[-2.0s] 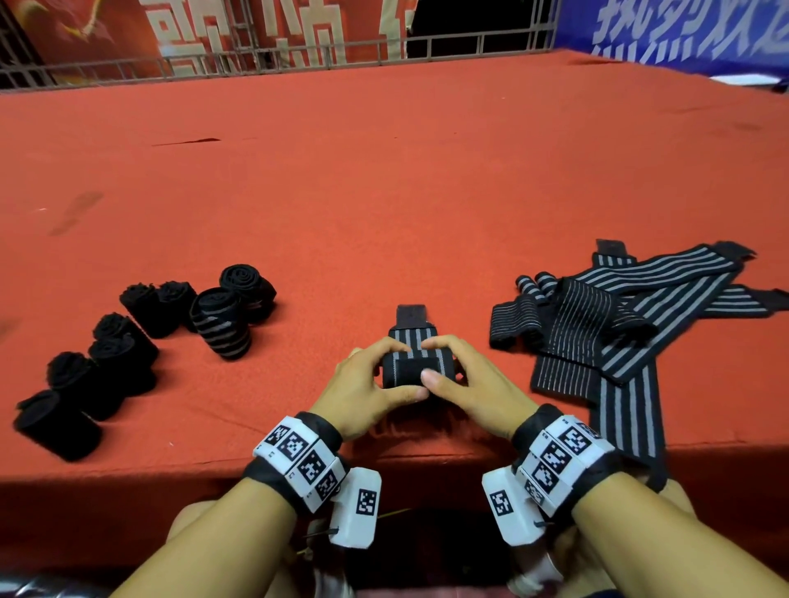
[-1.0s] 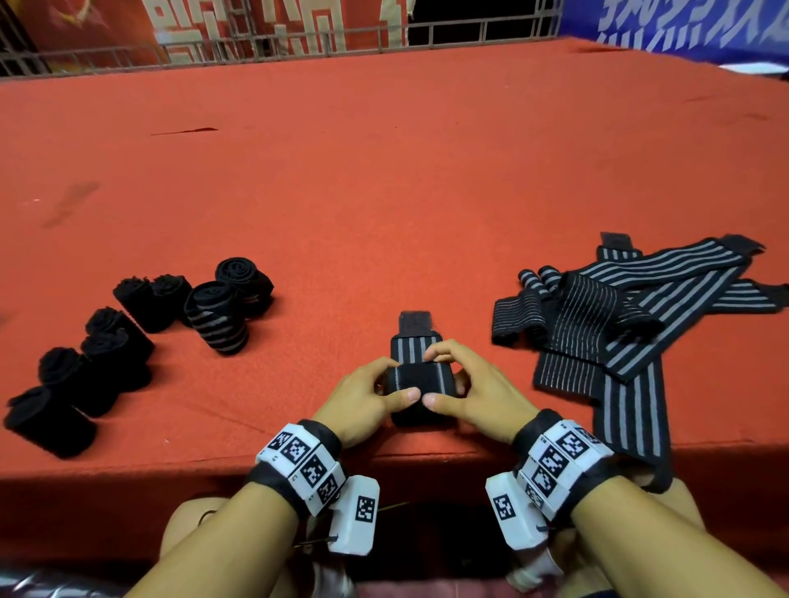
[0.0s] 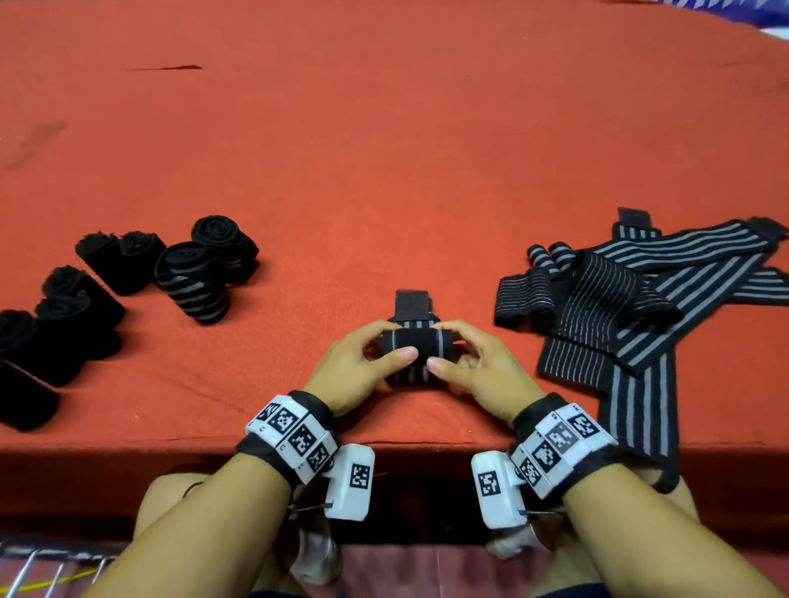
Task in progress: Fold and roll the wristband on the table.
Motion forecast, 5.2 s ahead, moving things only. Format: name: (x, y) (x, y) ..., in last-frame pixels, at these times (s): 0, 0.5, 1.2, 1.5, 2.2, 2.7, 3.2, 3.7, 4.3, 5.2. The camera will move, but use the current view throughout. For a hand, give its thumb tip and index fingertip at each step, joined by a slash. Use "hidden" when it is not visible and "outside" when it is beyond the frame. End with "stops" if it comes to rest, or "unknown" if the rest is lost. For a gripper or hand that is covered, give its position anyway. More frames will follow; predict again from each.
black wristband with wide grey stripes: (415, 344) (415, 346) (419, 334) (419, 341) (408, 345) (408, 336) (407, 344) (463, 337) (405, 316) outside
left hand: (415, 350)/(412, 335) (410, 353)/(402, 333) (419, 377)/(405, 311) (419, 378)/(403, 328) (428, 390)/(409, 327) (420, 363)/(401, 344) (412, 367)/(400, 342) (424, 373)/(406, 339) (374, 326)/(362, 315) (139, 362)/(109, 324)
right hand: (426, 361)/(426, 334) (420, 352)/(422, 328) (427, 353)/(429, 338) (429, 348)/(427, 332) (424, 326)/(440, 364) (416, 357)/(422, 333) (419, 359)/(420, 337) (424, 358)/(426, 335) (422, 341)/(409, 333) (152, 361)/(153, 318)

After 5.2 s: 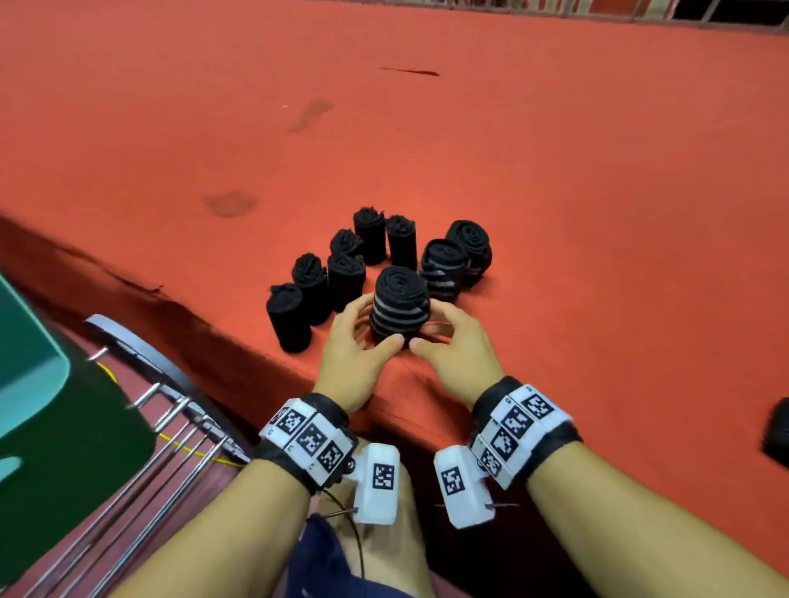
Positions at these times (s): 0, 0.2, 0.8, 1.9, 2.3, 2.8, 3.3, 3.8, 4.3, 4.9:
black wristband with wide grey stripes: (399, 303) (392, 301) (388, 281) (382, 302) stops
left hand: (402, 341)/(384, 297) (397, 341)/(382, 292) (425, 313)/(424, 296) outside outside outside outside outside outside (773, 370)/outside
right hand: (407, 342)/(413, 303) (399, 342)/(414, 302) (446, 328)/(453, 305) outside outside outside outside outside outside outside

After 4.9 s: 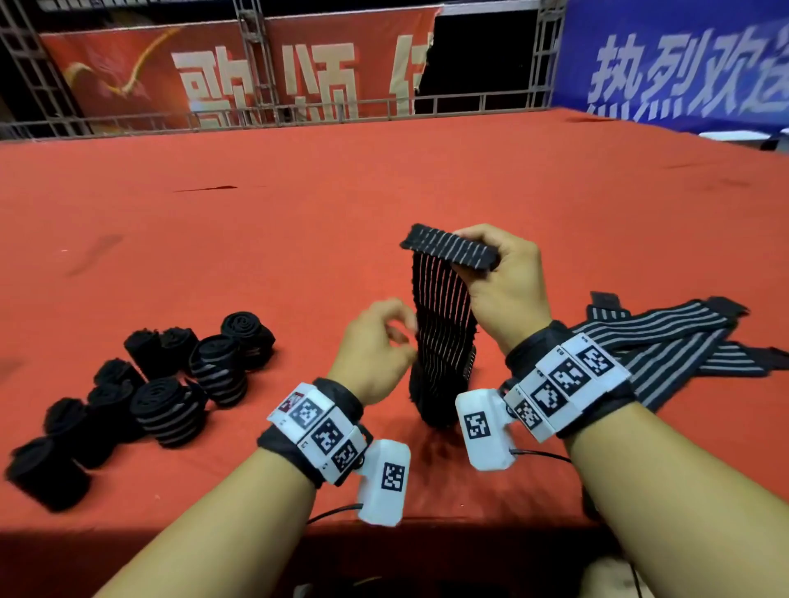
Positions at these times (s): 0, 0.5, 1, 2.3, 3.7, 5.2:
black pinstriped wristband: (444, 308) (473, 309) (465, 335) (521, 353) (450, 378) (486, 567)
black pinstriped wristband with end tab: (438, 401) (465, 397) (447, 382) hidden (349, 340) (349, 340)
left hand: (404, 351)/(416, 329) (444, 378)/(451, 365) (443, 322)/(442, 326) (525, 316)/(551, 281) (445, 315)/(445, 326) (448, 251)/(441, 278)
right hand: (446, 266)/(445, 247) (491, 273)/(483, 251) (461, 306)/(477, 321) (506, 397)/(498, 391) (444, 347)/(437, 335) (497, 274)/(481, 261)

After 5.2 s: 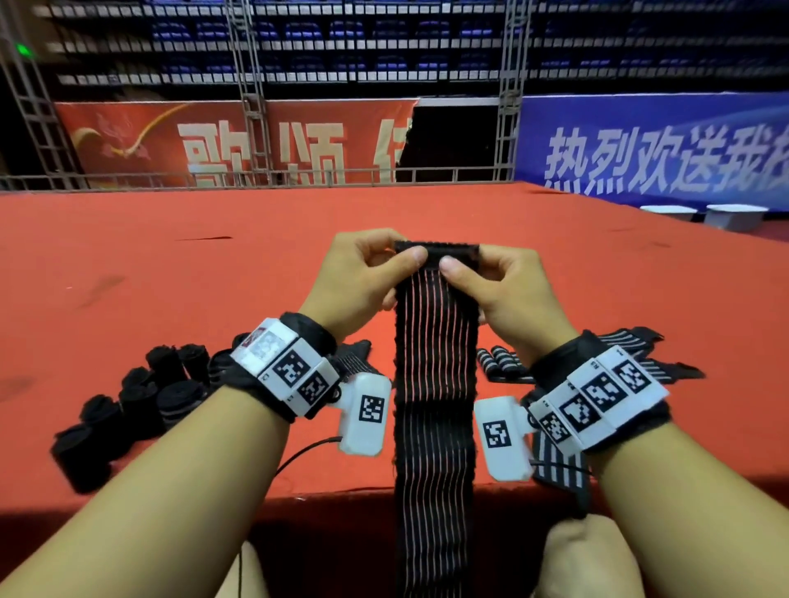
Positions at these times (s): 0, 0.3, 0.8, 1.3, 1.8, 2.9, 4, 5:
black pinstriped wristband: (435, 401) (437, 428) (435, 438) (438, 448) (434, 538) stops
black pinstriped wristband with end tab: (355, 358) (355, 358) (355, 358) (347, 345) (361, 336) (432, 367) (431, 417) (432, 421)
left hand: (417, 253)/(413, 269) (417, 337)/(415, 345) (416, 346)/(418, 350) (390, 395)/(382, 379) (395, 368)/(403, 362) (404, 236)/(405, 246) (418, 365)/(411, 369) (419, 414)/(402, 434)
right hand: (444, 266)/(436, 260) (437, 342)/(444, 347) (432, 349)/(440, 356) (415, 361)/(423, 354) (398, 366)/(397, 351) (433, 239)/(439, 232) (437, 365)/(447, 370) (448, 424)/(462, 437)

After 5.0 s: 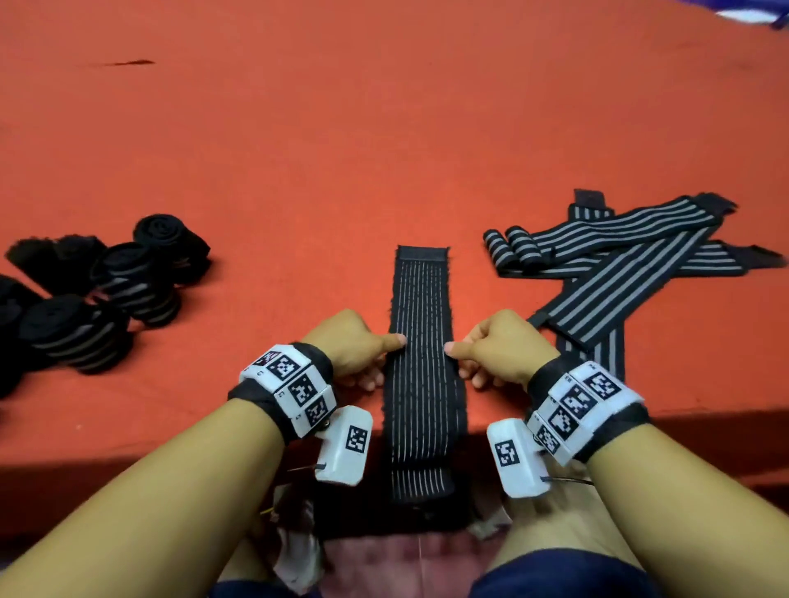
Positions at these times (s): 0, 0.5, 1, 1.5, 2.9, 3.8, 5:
black pinstriped wristband with end tab: (423, 358) (421, 369) (420, 373) (425, 380) (411, 308) (407, 323) (404, 324)
left hand: (406, 334)/(383, 362) (401, 397)/(377, 399) (392, 366)/(383, 387) (402, 386)/(395, 397) (371, 307)/(379, 303) (399, 345)/(393, 321) (402, 355)/(395, 326)
right hand: (445, 346)/(463, 365) (459, 399)/(466, 396) (456, 426)/(465, 405) (453, 443)/(465, 434) (414, 336)/(415, 334) (412, 340)/(411, 332) (413, 334)/(414, 325)

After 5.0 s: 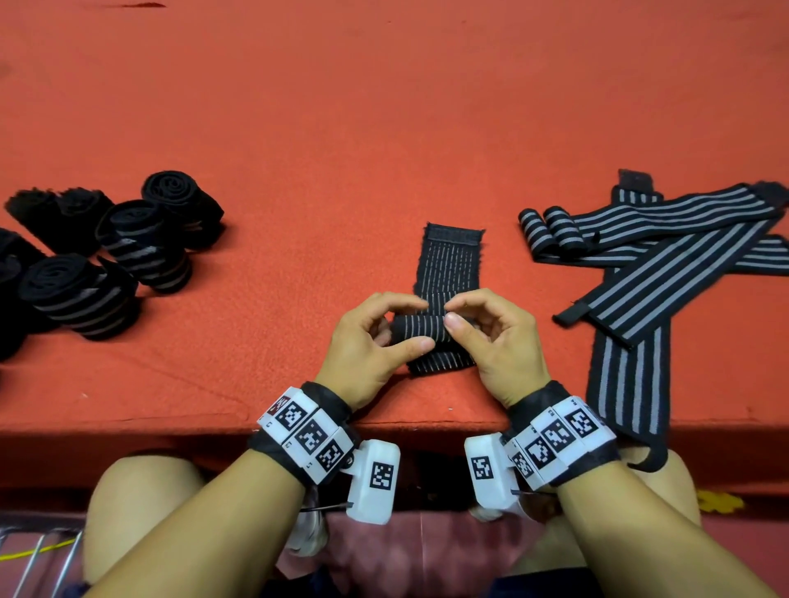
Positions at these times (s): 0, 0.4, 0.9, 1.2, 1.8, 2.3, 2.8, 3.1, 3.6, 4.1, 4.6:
left hand: (431, 341)/(426, 310) (426, 323)/(422, 306) (423, 323)/(422, 320) (434, 344)/(423, 309) (432, 335)/(422, 305) (432, 326)/(425, 312) (431, 327)/(425, 320) (435, 345)/(426, 308) (436, 349)/(420, 292) (436, 334)/(427, 318) (439, 341)/(427, 299)
right hand: (445, 319)/(447, 310) (435, 329)/(441, 309) (440, 328)/(445, 301) (446, 314)/(451, 306) (443, 324)/(455, 310) (444, 321)/(449, 306) (437, 337)/(442, 312) (448, 318)/(453, 308) (448, 319)/(453, 303) (434, 339)/(441, 309) (452, 307)/(448, 318)

